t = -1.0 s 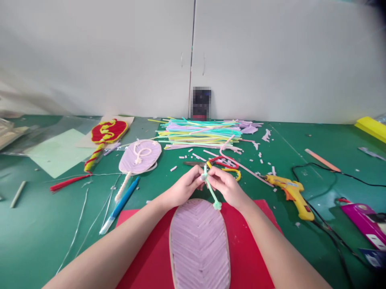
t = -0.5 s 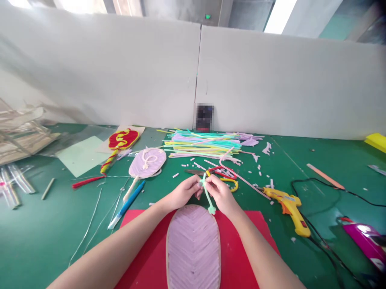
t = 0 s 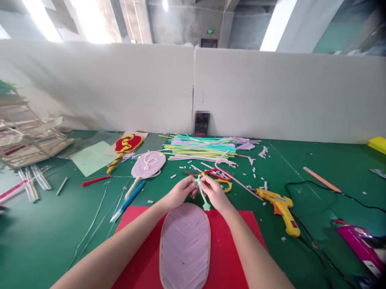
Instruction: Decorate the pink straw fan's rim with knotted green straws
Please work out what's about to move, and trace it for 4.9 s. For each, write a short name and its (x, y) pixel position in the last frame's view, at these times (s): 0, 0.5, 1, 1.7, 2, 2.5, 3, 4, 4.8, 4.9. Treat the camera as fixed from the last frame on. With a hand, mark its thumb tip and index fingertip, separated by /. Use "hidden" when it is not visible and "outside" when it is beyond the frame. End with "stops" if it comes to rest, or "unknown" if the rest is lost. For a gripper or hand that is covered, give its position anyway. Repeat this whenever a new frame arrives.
knotted green straw: (202, 193) (199, 193) (199, 179) (187, 173) (189, 170) (185, 174) (186, 174) (183, 173) (177, 169) (176, 169)
long bent pink straw: (234, 179) (234, 179) (234, 179) (234, 179) (234, 179) (234, 179) (234, 179) (229, 177) (226, 166) (227, 166)
left hand: (198, 183)/(195, 189) (195, 183)/(194, 191) (190, 178)/(194, 191) (192, 179)/(189, 183) (189, 175)/(190, 183) (193, 180)/(192, 187) (192, 181)/(193, 187) (191, 180)/(190, 183) (184, 173)/(183, 179) (183, 173)/(183, 177)
right hand: (198, 182)/(200, 187) (197, 183)/(197, 181) (198, 181)/(200, 179) (195, 182)/(195, 183) (197, 182)/(197, 186) (196, 181)/(197, 185) (195, 182)/(197, 187) (235, 185)/(235, 187) (220, 184)/(221, 181) (220, 183)/(222, 180)

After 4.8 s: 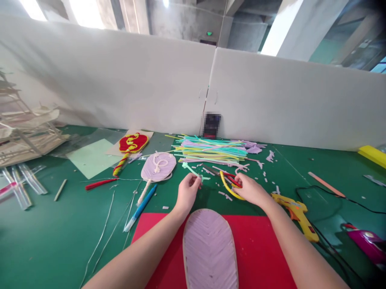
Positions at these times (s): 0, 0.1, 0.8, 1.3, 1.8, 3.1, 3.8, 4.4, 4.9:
knotted green straw: (194, 172) (192, 172) (194, 173) (190, 175) (190, 162) (200, 157) stops
red and yellow scissors: (227, 178) (233, 177) (262, 165) (238, 177) (237, 182) (231, 186) (230, 185) (228, 184) (226, 186)
long bent pink straw: (240, 169) (242, 170) (232, 191) (228, 193) (227, 193) (228, 170) stops
left hand: (201, 177)/(200, 183) (200, 176)/(200, 181) (203, 176)/(201, 181) (200, 176)/(198, 181) (201, 163)/(198, 167) (211, 163)/(209, 169) stops
right hand: (234, 188)/(236, 184) (235, 187)/(237, 184) (244, 169)/(252, 177) (229, 181)/(233, 184) (228, 180)/(229, 188) (220, 190)/(228, 188) (220, 191)/(230, 187) (220, 190)/(229, 188) (217, 193)/(226, 190)

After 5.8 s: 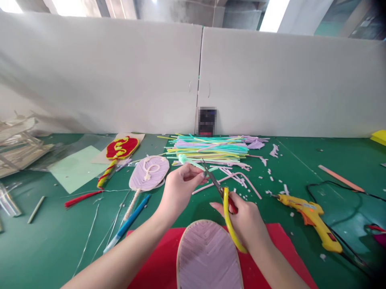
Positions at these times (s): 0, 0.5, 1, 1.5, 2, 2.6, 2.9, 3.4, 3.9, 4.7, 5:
knotted green straw: (194, 164) (193, 164) (194, 165) (201, 173) (207, 183) (207, 184) (207, 185) (207, 183) (206, 185) (205, 188) (205, 189)
red and yellow scissors: (224, 197) (223, 195) (234, 180) (234, 186) (240, 190) stops
left hand: (205, 175)/(202, 176) (204, 175)/(201, 176) (206, 173)/(201, 175) (212, 182)/(208, 183) (218, 193)/(214, 193) (217, 190)/(215, 196) (216, 187)/(214, 198) (218, 189)/(215, 196) (214, 190)/(213, 200) (220, 195)/(214, 207) (218, 195)/(214, 208)
right hand: (214, 203)/(225, 206) (214, 202)/(225, 205) (232, 192)/(238, 192) (241, 186)/(246, 190) (220, 192)/(218, 195) (221, 192)/(218, 198) (221, 192)/(220, 199) (218, 196)/(214, 199) (219, 194)/(215, 197) (218, 196)/(215, 200) (219, 195)/(216, 201)

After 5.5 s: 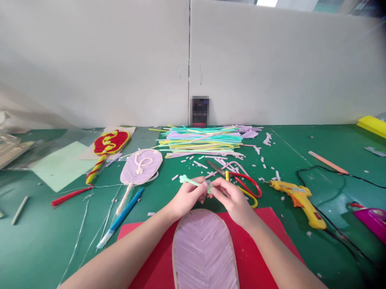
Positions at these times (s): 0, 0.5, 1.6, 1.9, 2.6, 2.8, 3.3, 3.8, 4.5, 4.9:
knotted green straw: (195, 183) (196, 184) (199, 182) (201, 183) (198, 184) (194, 180) (195, 181) (199, 186) (201, 178) (206, 176)
red and yellow scissors: (233, 179) (233, 179) (233, 179) (233, 179) (233, 179) (233, 179) (242, 176) stops
left hand: (210, 181)/(205, 196) (210, 181)/(204, 199) (212, 183)/(206, 202) (215, 187)/(210, 199) (213, 188)/(208, 202) (207, 180)/(205, 192) (208, 180)/(206, 190) (213, 192)/(208, 203) (211, 184)/(208, 200) (196, 171)/(192, 163)
right hand: (210, 189)/(208, 193) (213, 185)/(211, 189) (212, 184)/(212, 194) (216, 181)/(216, 191) (213, 184)/(215, 196) (215, 181)/(211, 185) (226, 175)/(224, 179) (213, 185)/(216, 195) (214, 184)/(213, 191) (219, 181)/(220, 189)

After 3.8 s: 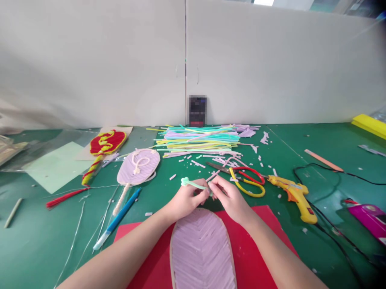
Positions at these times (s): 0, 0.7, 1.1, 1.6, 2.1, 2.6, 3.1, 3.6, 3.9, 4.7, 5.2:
knotted green straw: (197, 185) (198, 177) (203, 175) (206, 175) (209, 176) (213, 178) (212, 175) (209, 173) stops
left hand: (210, 191)/(205, 202) (208, 183)/(205, 199) (193, 170)/(189, 163) (197, 170)/(197, 183) (202, 175)/(200, 185) (207, 184)/(206, 195) (207, 180)/(209, 186) (207, 179)/(207, 187) (203, 175)/(206, 184) stops
right hand: (210, 184)/(213, 194) (211, 183)/(210, 191) (216, 180)/(217, 188) (218, 176)/(219, 183) (221, 175)/(222, 182) (223, 174)/(223, 181) (222, 174)/(222, 181) (218, 175)/(218, 181) (219, 175)/(219, 181) (216, 177)/(217, 182) (215, 178)/(216, 183)

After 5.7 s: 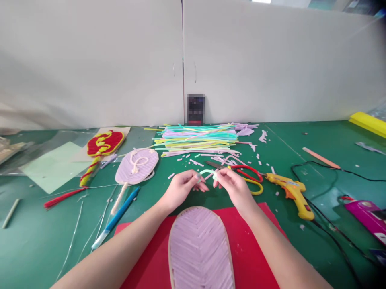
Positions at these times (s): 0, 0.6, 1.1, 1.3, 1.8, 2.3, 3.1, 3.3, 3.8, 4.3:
knotted green straw: (206, 171) (205, 169) (206, 170) (205, 170) (205, 165) (215, 161) (218, 160) (218, 160) (215, 151) (205, 158)
large oval pink straw fan: (201, 254) (201, 254) (201, 254) (201, 254) (201, 254) (209, 269) (211, 267) (211, 266) (206, 243) (207, 241)
red rectangular mat: (199, 256) (199, 256) (199, 256) (199, 256) (199, 256) (207, 269) (208, 268) (209, 267) (205, 245) (206, 243)
left hand: (202, 174)/(204, 183) (192, 166)/(194, 176) (196, 170)/(194, 181) (196, 169)/(193, 181) (194, 166)/(193, 179) (193, 204)/(191, 206) (194, 203)/(188, 212) (196, 201)/(190, 211) (192, 189)/(188, 202) (193, 188)/(187, 201)
right hand: (216, 173)/(216, 180) (215, 174)/(216, 181) (214, 174)/(216, 180) (213, 174)/(215, 182) (215, 171)/(216, 175) (226, 168)/(227, 174) (227, 168)/(226, 173) (228, 168)/(227, 172) (223, 159)/(223, 163) (220, 164)/(222, 171)

